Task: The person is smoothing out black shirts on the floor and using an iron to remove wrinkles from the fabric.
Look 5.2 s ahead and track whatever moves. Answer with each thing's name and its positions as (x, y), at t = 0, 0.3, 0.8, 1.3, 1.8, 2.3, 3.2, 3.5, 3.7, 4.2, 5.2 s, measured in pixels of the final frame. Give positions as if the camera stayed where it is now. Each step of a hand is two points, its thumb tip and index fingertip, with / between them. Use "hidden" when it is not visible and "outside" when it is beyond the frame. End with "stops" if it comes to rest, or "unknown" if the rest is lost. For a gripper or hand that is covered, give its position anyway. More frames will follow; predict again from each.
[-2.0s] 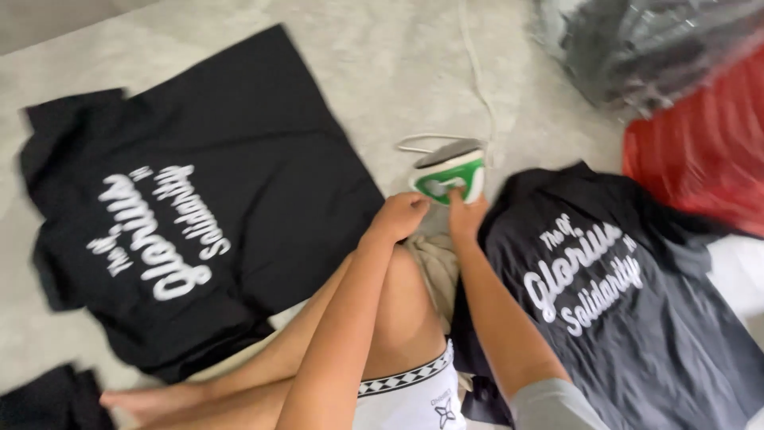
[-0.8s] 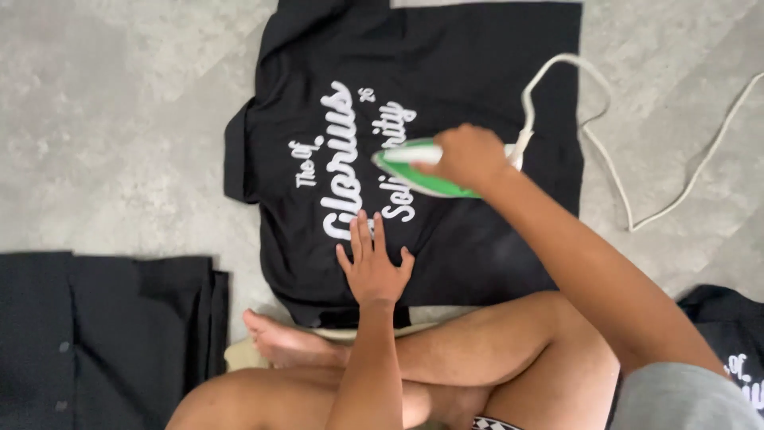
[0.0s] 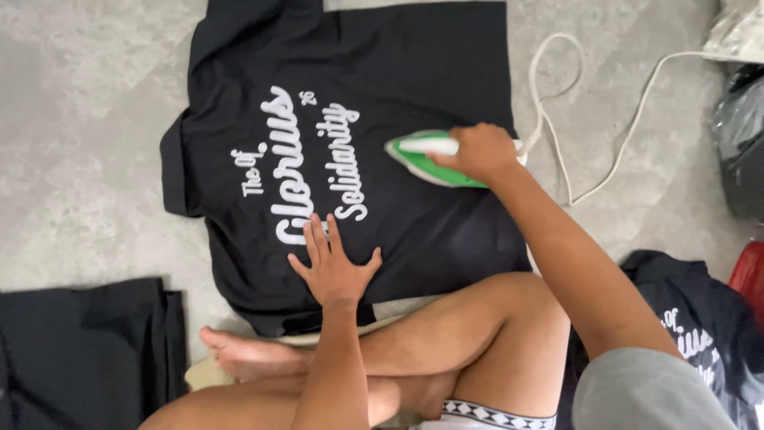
green and white iron: (449, 159) (450, 154) (483, 143) (469, 136) (471, 116) (428, 111) (495, 118) (483, 105) (475, 103) (446, 93) (351, 143)
left hand: (377, 249)/(329, 215) (377, 250)/(331, 214) (399, 256)/(380, 213) (404, 251)/(385, 209) (405, 249)/(385, 206) (406, 252)/(385, 208) (406, 251)/(386, 207) (407, 252)/(386, 207) (406, 250)/(386, 206) (406, 252)/(385, 207) (298, 248)/(258, 224)
right hand: (428, 154)/(456, 145) (432, 147)/(456, 141) (465, 122)/(488, 130) (455, 137)/(479, 126) (448, 97)/(478, 99) (403, 106)/(429, 99) (483, 88)/(512, 95) (462, 79)/(494, 86) (452, 89)/(483, 84) (421, 89)/(452, 80) (338, 152)/(354, 124)

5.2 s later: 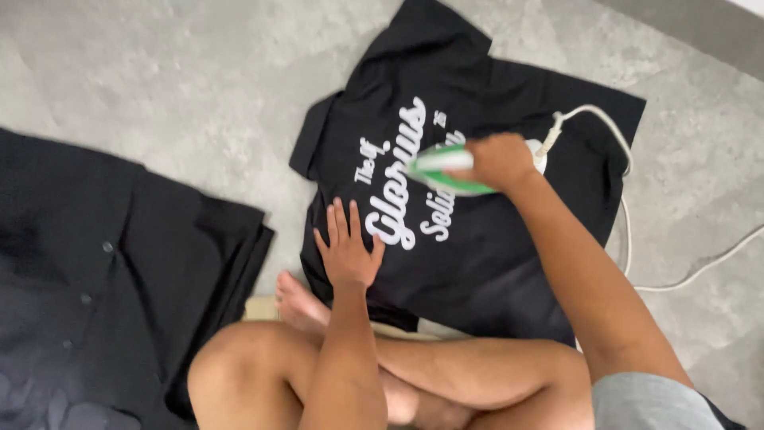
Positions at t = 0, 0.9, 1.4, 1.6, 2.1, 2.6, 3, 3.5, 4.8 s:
green and white iron: (463, 168) (397, 136) (390, 119) (386, 110) (328, 147) (344, 119) (376, 141) (384, 123) (687, 318)
right hand: (449, 171)/(472, 153) (377, 134)/(406, 124) (367, 106)/(404, 101) (360, 96)/(401, 93) (308, 153)/(346, 142) (321, 107)/(361, 102) (357, 130)/(396, 124) (363, 106)/(403, 110) (686, 312)/(670, 334)

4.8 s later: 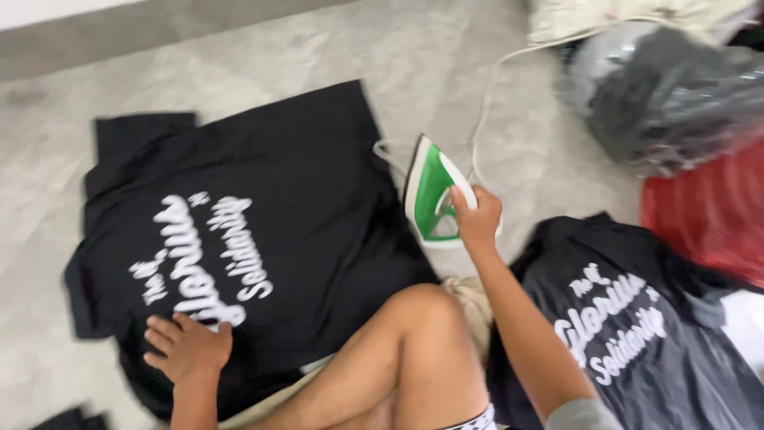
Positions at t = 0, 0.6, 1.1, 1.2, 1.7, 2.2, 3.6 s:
green and white iron: (442, 195) (502, 205) (489, 201) stops
left hand: (224, 326)/(174, 317) (528, 224)/(519, 224) (494, 237)/(496, 231) (463, 236)/(469, 223) (167, 354)/(156, 344) (244, 333)/(230, 322) (301, 305)/(285, 280)
right hand: (452, 187)/(463, 209) (500, 222)/(501, 239) (507, 219)/(513, 213) (504, 242)/(528, 236) (322, 292)/(325, 272) (406, 197)/(422, 183) (313, 270)/(308, 243)

